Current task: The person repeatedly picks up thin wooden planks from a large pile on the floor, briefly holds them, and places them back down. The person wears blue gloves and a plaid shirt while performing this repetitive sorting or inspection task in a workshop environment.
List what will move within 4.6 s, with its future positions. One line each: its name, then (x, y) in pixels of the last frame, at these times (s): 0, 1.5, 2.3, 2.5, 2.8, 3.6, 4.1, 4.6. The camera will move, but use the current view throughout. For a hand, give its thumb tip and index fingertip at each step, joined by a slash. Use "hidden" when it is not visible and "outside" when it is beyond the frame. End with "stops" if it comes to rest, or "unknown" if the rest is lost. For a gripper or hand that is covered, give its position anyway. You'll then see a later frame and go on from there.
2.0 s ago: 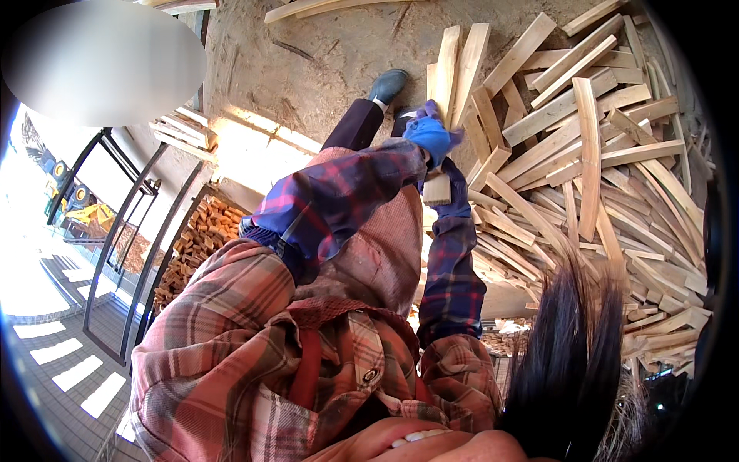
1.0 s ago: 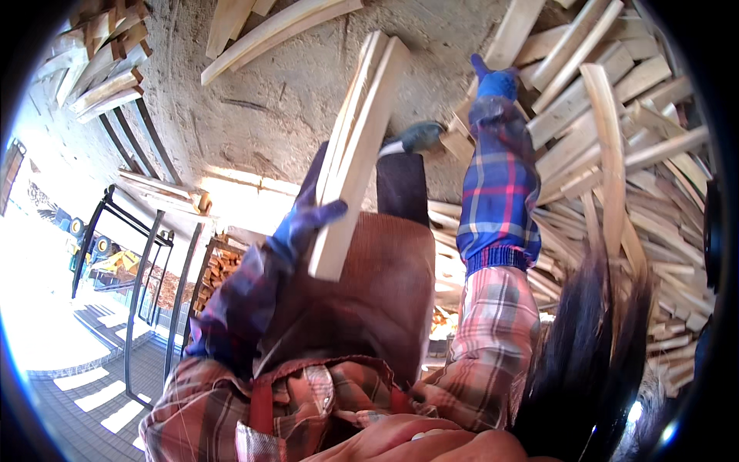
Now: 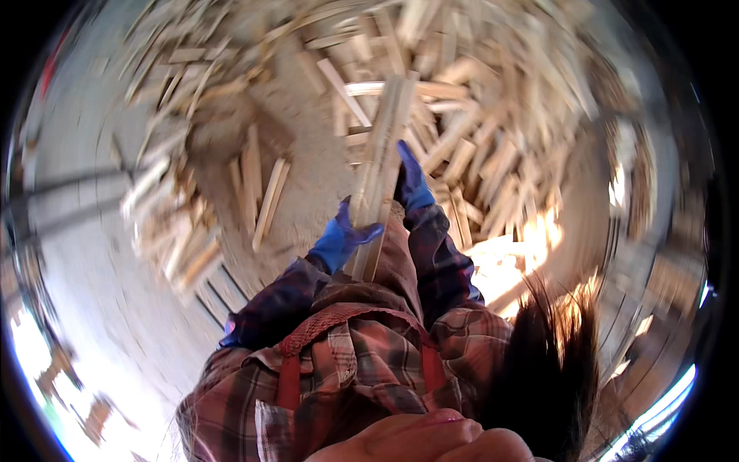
bunch of wide wooden planks: hidden hidden (449, 177) (449, 177) (462, 215) (475, 276) (468, 294) (462, 290)
bunch of tan wooden planks: hidden (455, 230) (455, 230) (455, 230) (455, 230) (442, 293) (441, 290) (452, 310)
left hand: (379, 227)/(360, 199) (471, 342)/(464, 338) (397, 208)/(387, 204) (450, 188)/(443, 177) (462, 196)/(457, 194) (455, 279)/(448, 287) (453, 302)/(442, 302) (438, 303)/(428, 307)
right hand: (404, 146)/(386, 144) (494, 362)/(506, 357) (442, 273)/(433, 269) (447, 246)/(427, 246) (460, 233)/(444, 220) (456, 299)/(449, 293) (452, 298)/(441, 292) (462, 325)/(454, 315)

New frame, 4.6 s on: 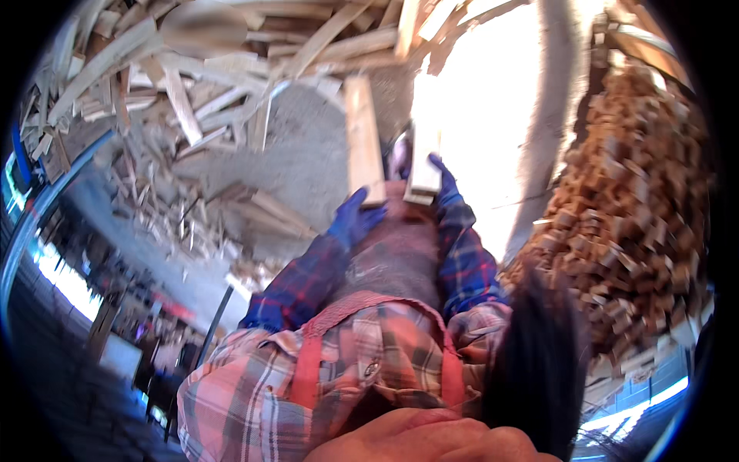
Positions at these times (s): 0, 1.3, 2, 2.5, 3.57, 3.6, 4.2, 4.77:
bunch of wide wooden planks: (364, 139) (518, 1) hidden hidden hidden hidden hidden hidden
bunch of short wooden planks: hidden hidden hidden hidden (348, 54) (349, 50) (361, 103) (391, 81)
flat wooden plank: hidden hidden hidden (283, 22) (330, 50) (335, 46) (379, 36) (409, 68)
left hand: (361, 191)/(373, 196) (528, 116)/(545, 165) (449, 32)/(464, 45) (385, 42)/(406, 51) (293, 88)/(298, 71) (295, 88)/(299, 71) (348, 140)/(349, 143) (415, 116)/(427, 117)
right hand: (432, 155)/(415, 155) (512, 84)/(484, 76) unknown

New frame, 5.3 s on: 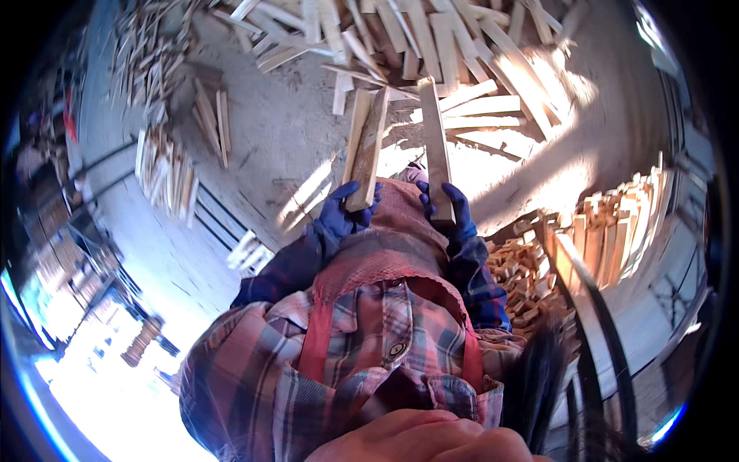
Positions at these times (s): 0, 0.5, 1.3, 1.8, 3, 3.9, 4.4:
bunch of short wooden planks: (366, 147) (281, 196) hidden hidden hidden hidden hidden
flat wooden plank: (435, 150) (274, 200) hidden hidden hidden hidden hidden
pale wooden slat: (460, 98) (460, 98) (460, 98) (460, 98) (460, 98) (460, 98) (436, 126)
bunch of pale wooden planks: (483, 106) (483, 106) (483, 106) (483, 106) (483, 106) (483, 106) (457, 137)
left hand: (350, 185)/(372, 189) (302, 240)/(301, 230) (268, 221)/(274, 217) (327, 174)/(329, 178) (291, 93)/(288, 81) (257, 93)/(245, 77) (429, 144)/(427, 138)
right hand: (440, 186)/(420, 182) (307, 218)/(308, 213) (334, 153)/(341, 156) (481, 242)/(475, 245) (446, 154)/(443, 159) (433, 164)/(431, 166) (458, 149)/(452, 148)

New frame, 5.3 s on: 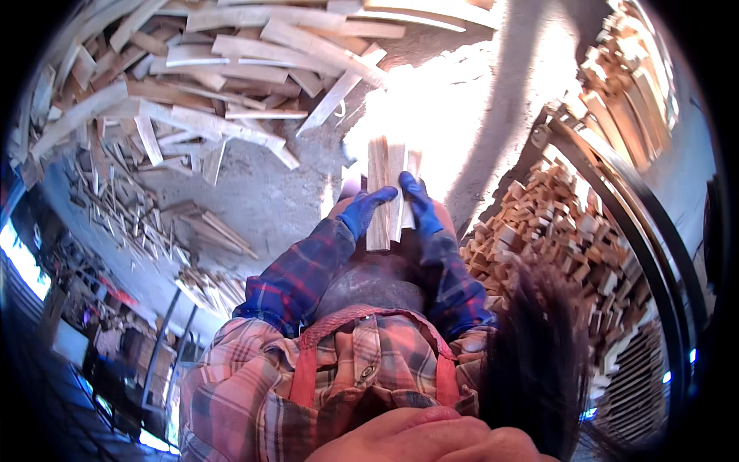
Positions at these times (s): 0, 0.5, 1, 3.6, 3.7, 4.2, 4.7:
pale wooden slat: (379, 193) (611, 116) (605, 46) hidden hidden hidden hidden
bunch of pale wooden planks: (402, 191) (656, 162) (679, 160) hidden hidden hidden hidden
bundle of long wooden planks: hidden hidden hidden (250, 64) (250, 64) (250, 64) (255, 80)
left hand: (378, 190)/(382, 194) (621, 162)/(600, 154) (634, 104)/(618, 88) (323, 183)/(330, 175) (357, 128)/(362, 119) (347, 132)/(354, 138) (295, 74)/(278, 87)
right hand: (411, 180)/(401, 180) (628, 166)/(608, 145) (660, 167)/(648, 144) (483, 78)/(478, 79) (498, 75)/(492, 71) outside/(345, 6) (339, 45)/(348, 50)

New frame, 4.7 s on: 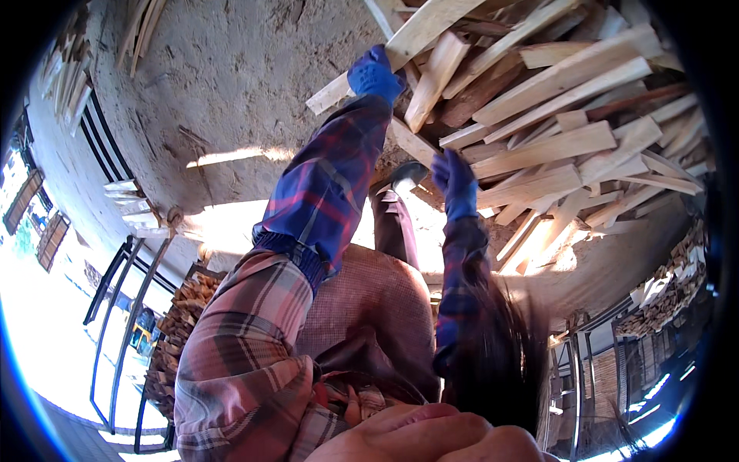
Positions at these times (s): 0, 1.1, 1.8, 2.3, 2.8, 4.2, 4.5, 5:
bundle of long wooden planks: (404, 44) (220, 134) (266, 175) (131, 370) outside hidden hidden hidden
narrow wooden slat: hidden hidden (531, 44) (257, 144) hidden hidden hidden hidden
long straight wooden plank: hidden hidden hidden hidden hidden (397, 35) (368, 41) (276, 81)
left hand: (403, 74)/(378, 50) (251, 151)/(272, 159) (289, 195)/(306, 201) (170, 321)/(196, 316) (185, 454)/(185, 438) (341, 125)/(339, 111) (401, 129)/(377, 107) (303, 122)/(327, 113)
right hand: (451, 151)/(442, 152) (366, 72)/(375, 74) (514, 25)/(503, 26) (257, 164)/(262, 169) unknown

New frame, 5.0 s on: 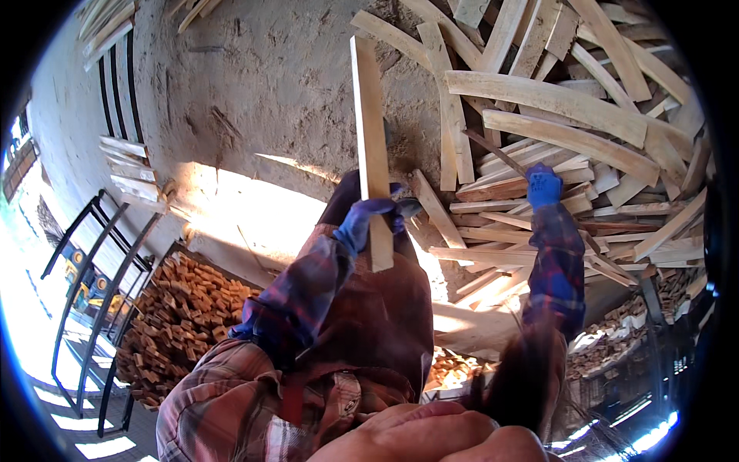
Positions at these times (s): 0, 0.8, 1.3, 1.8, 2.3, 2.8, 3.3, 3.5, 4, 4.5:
long straight wooden plank: (372, 152) (357, 158) (354, 136) (347, 139) (340, 123) (367, 140) (368, 154) (341, 180) (259, 344) (196, 451)
long pale wooden plank: (450, 104) (462, 93) (371, 143) (365, 141) (359, 121) hidden hidden hidden hidden hidden
long pale wooden plank: hidden (469, 39) (469, 39) (457, 5) outside (389, 140) (392, 157) (360, 175) hidden hidden
straight wooden plank: hidden hidden (404, 93) (404, 93) (404, 93) (404, 93) (429, 117) (434, 149) (227, 409) outside
left hand: (393, 205)/(399, 192) (374, 178)/(387, 176) (376, 180)/(384, 180) (361, 168)/(381, 175) (359, 165)/(375, 162) (373, 178)/(399, 187) (371, 179)/(395, 185) (345, 214)/(367, 200) (270, 373)/(289, 358) (205, 455)/(198, 443)
right hand: (534, 184)/(532, 182) (444, 130)/(479, 127) (365, 99)/(384, 88) outside outside (395, 93)/(392, 97) (424, 129)/(439, 128) (442, 118)/(436, 132) (238, 340)/(246, 303) (196, 456)/(181, 441)

